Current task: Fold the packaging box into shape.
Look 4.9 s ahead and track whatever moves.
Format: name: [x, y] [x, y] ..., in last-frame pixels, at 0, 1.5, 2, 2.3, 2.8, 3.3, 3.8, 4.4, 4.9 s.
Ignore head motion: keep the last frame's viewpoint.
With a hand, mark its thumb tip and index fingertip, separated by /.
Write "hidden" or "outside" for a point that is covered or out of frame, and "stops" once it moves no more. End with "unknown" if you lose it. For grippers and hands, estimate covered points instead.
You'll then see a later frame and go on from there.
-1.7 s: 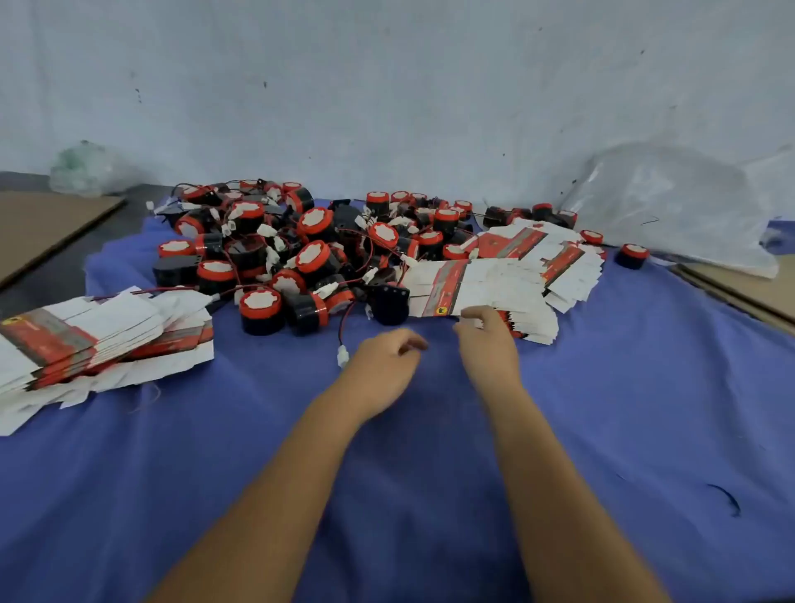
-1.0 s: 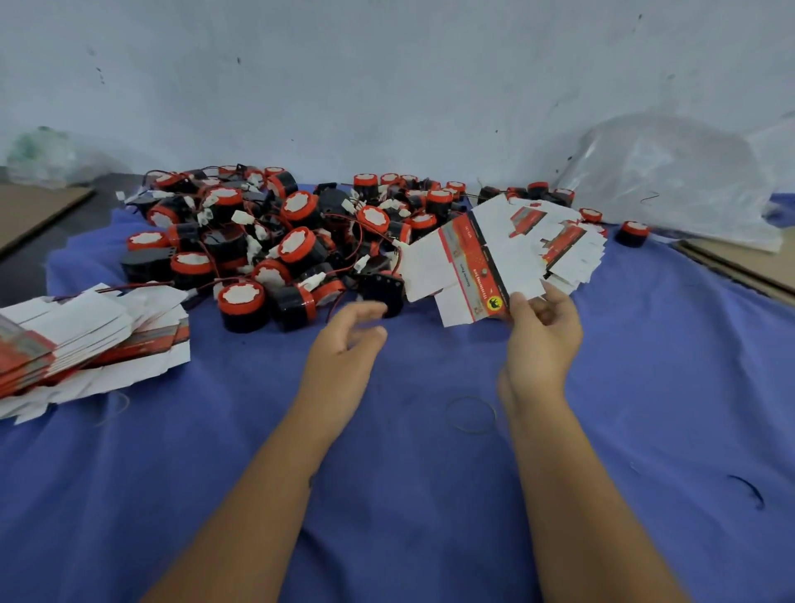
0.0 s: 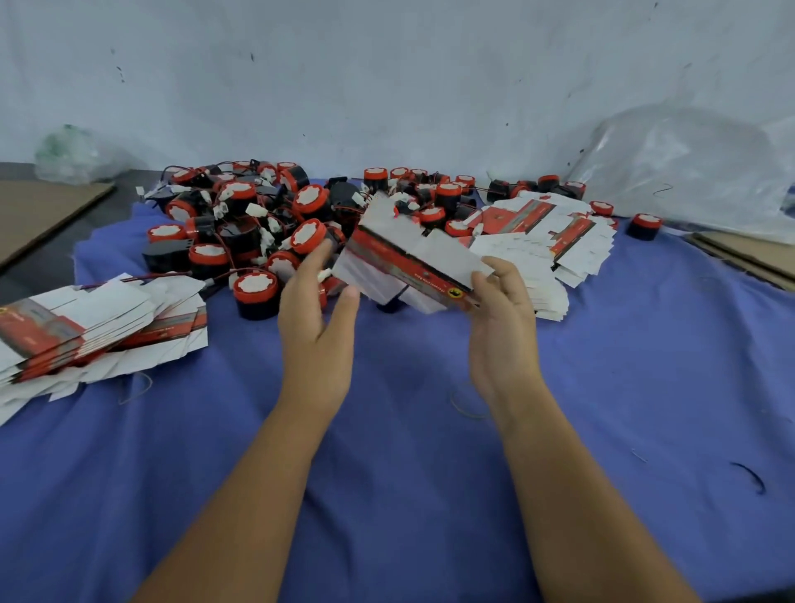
red and white packaging box: [407, 261] [388, 282] [367, 290] [436, 303] [407, 295] [369, 270] [384, 287] [400, 289] [391, 318]
left hand: [347, 287]/[329, 235] [364, 284]/[349, 242] [336, 271]/[338, 266] [442, 343]/[419, 256] [440, 331]/[383, 258] [425, 326]/[333, 235] [362, 273]/[307, 230] [420, 303]/[406, 266] [380, 295]/[373, 260]
right hand: [473, 276]/[472, 262] [450, 282]/[426, 273] [432, 281]/[414, 295] [476, 262]/[447, 270] [461, 263]/[441, 239] [393, 320]/[373, 268] [411, 301]/[420, 259] [414, 288]/[435, 241] [398, 290]/[402, 282]

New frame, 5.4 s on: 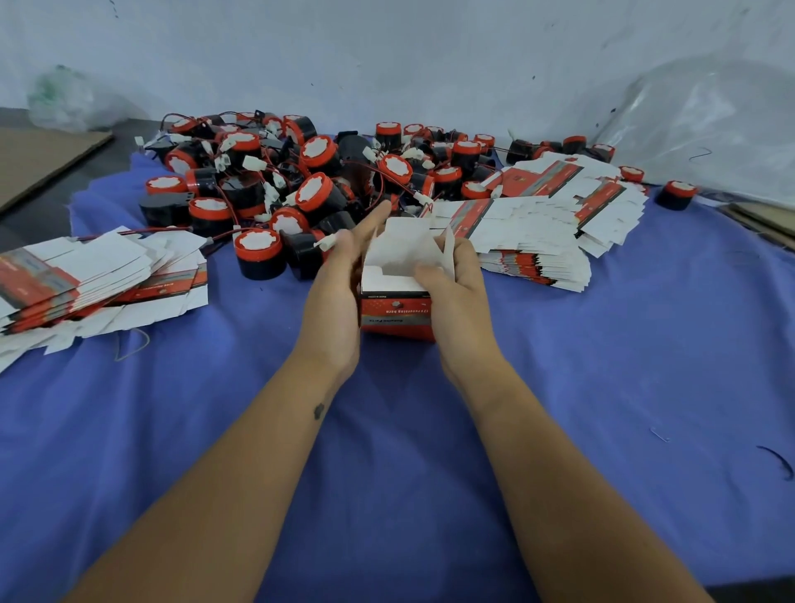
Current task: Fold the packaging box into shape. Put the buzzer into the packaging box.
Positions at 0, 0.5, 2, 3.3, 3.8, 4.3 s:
red and white packaging box: [402, 281] [409, 280] [396, 296] [278, 217] [308, 228] [353, 247]
red and black buzzer: [404, 254] [404, 254] [404, 254] [404, 254] [400, 260] [444, 286]
left hand: [353, 226]/[394, 202] [393, 275]/[409, 208] [380, 272]/[391, 245] [305, 226]/[273, 231] [317, 232]/[309, 239] [371, 266]/[328, 248]
right hand: [414, 270]/[417, 240] [421, 261]/[419, 234] [407, 288]/[412, 261] [442, 281]/[443, 244] [396, 286]/[408, 234] [462, 308]/[440, 256]

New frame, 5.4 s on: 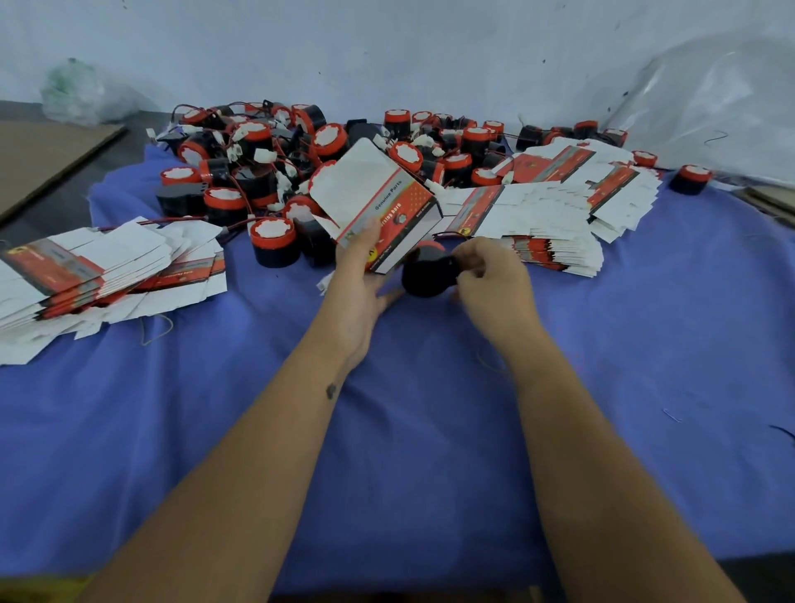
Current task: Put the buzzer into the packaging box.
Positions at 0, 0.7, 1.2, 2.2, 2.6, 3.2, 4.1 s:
red and white packaging box: [379, 209] [395, 217] [370, 220] [396, 259] [404, 269] [410, 273] [403, 277]
red and black buzzer: [430, 270] [407, 284] [468, 252] [390, 259] [396, 272] [397, 271] [388, 275]
left hand: [381, 227]/[383, 219] [400, 241]/[387, 225] [387, 243]/[354, 224] [396, 260]/[380, 236] [398, 261]/[394, 233] [397, 266]/[403, 239] [364, 238]/[382, 246]
right hand: [473, 278]/[448, 256] [407, 283]/[432, 282] [448, 256]/[466, 247] [441, 241]/[455, 247] [432, 258]/[408, 240] [437, 235]/[432, 218] [433, 243]/[412, 245]

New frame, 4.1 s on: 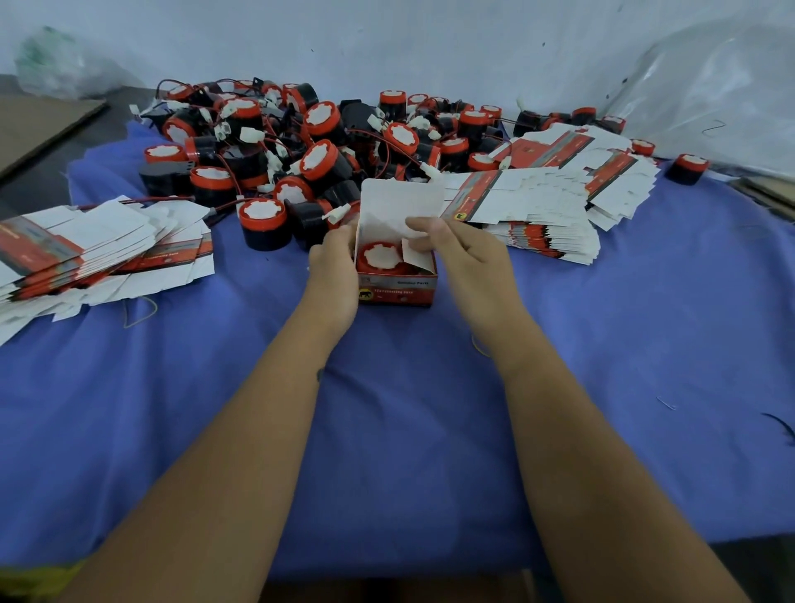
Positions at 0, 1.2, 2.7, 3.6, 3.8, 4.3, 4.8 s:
red and white packaging box: [397, 261] [403, 267] [395, 255] [404, 263] [408, 262] [419, 252] [447, 256]
left hand: [357, 220]/[376, 230] [387, 255]/[385, 219] [395, 283]/[388, 246] [383, 263]/[388, 231] [385, 266]/[384, 251] [386, 264]/[382, 270] [411, 264]/[413, 252]
right hand: [429, 226]/[407, 228] [417, 249]/[410, 229] [379, 259]/[378, 248] [426, 258]/[412, 256] [425, 267]/[408, 244] [434, 263]/[436, 253] [446, 271]/[452, 248]

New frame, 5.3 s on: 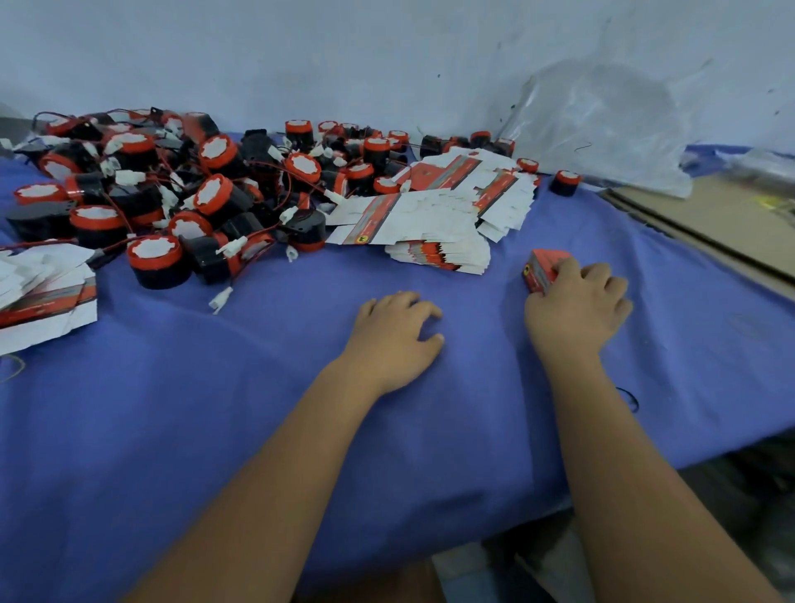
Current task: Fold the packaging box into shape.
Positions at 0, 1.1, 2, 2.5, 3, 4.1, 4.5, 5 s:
red and white packaging box: [395, 218] [294, 237] [345, 262] [345, 242] [319, 262] [316, 271] [322, 271] [306, 270]
left hand: [438, 329]/[439, 310] [240, 250]/[259, 238] [350, 306]/[310, 211] [335, 273]/[305, 215] [279, 233]/[270, 210] [272, 245]/[293, 208] [284, 251]/[294, 212] [264, 246]/[277, 223]
right hand: [553, 299]/[570, 283] [287, 316]/[262, 265] [384, 236]/[373, 241] [384, 212]/[368, 215] [328, 247]/[324, 225] [336, 260]/[321, 227] [329, 241]/[322, 235] unknown

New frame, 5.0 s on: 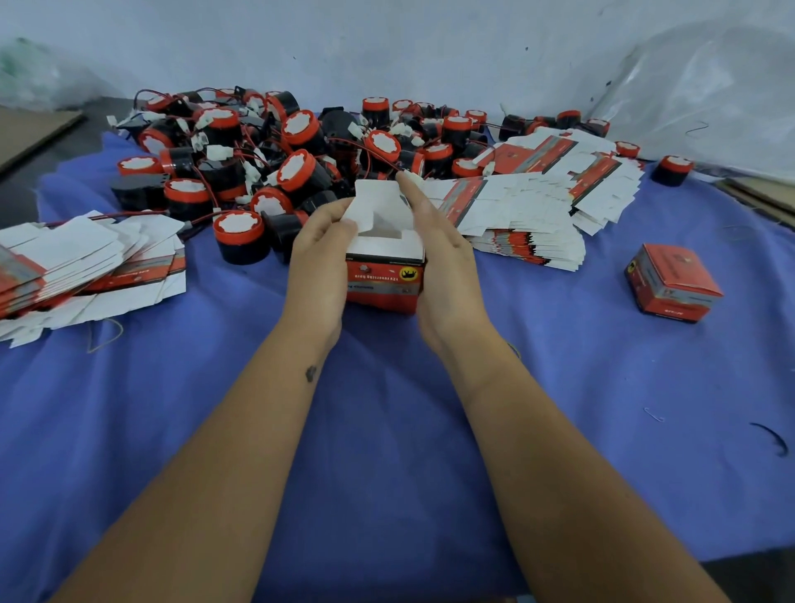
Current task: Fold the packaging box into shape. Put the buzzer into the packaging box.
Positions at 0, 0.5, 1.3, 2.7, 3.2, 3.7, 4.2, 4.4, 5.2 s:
red and white packaging box: [384, 254] [389, 271] [389, 245] [232, 199] [381, 202] [373, 232] [377, 222] [376, 221] [393, 252]
red and black buzzer: hidden [386, 205] [386, 205] [330, 234] [501, 214] [401, 229] [385, 241] [385, 244] [373, 258]
left hand: [348, 225]/[364, 200] [356, 234]/[377, 233] [376, 227]/[362, 174] [223, 210]/[236, 215] [374, 211]/[375, 208] [402, 276]/[364, 236] [389, 283]/[369, 234] [385, 282]/[367, 232] [395, 270]/[378, 223]

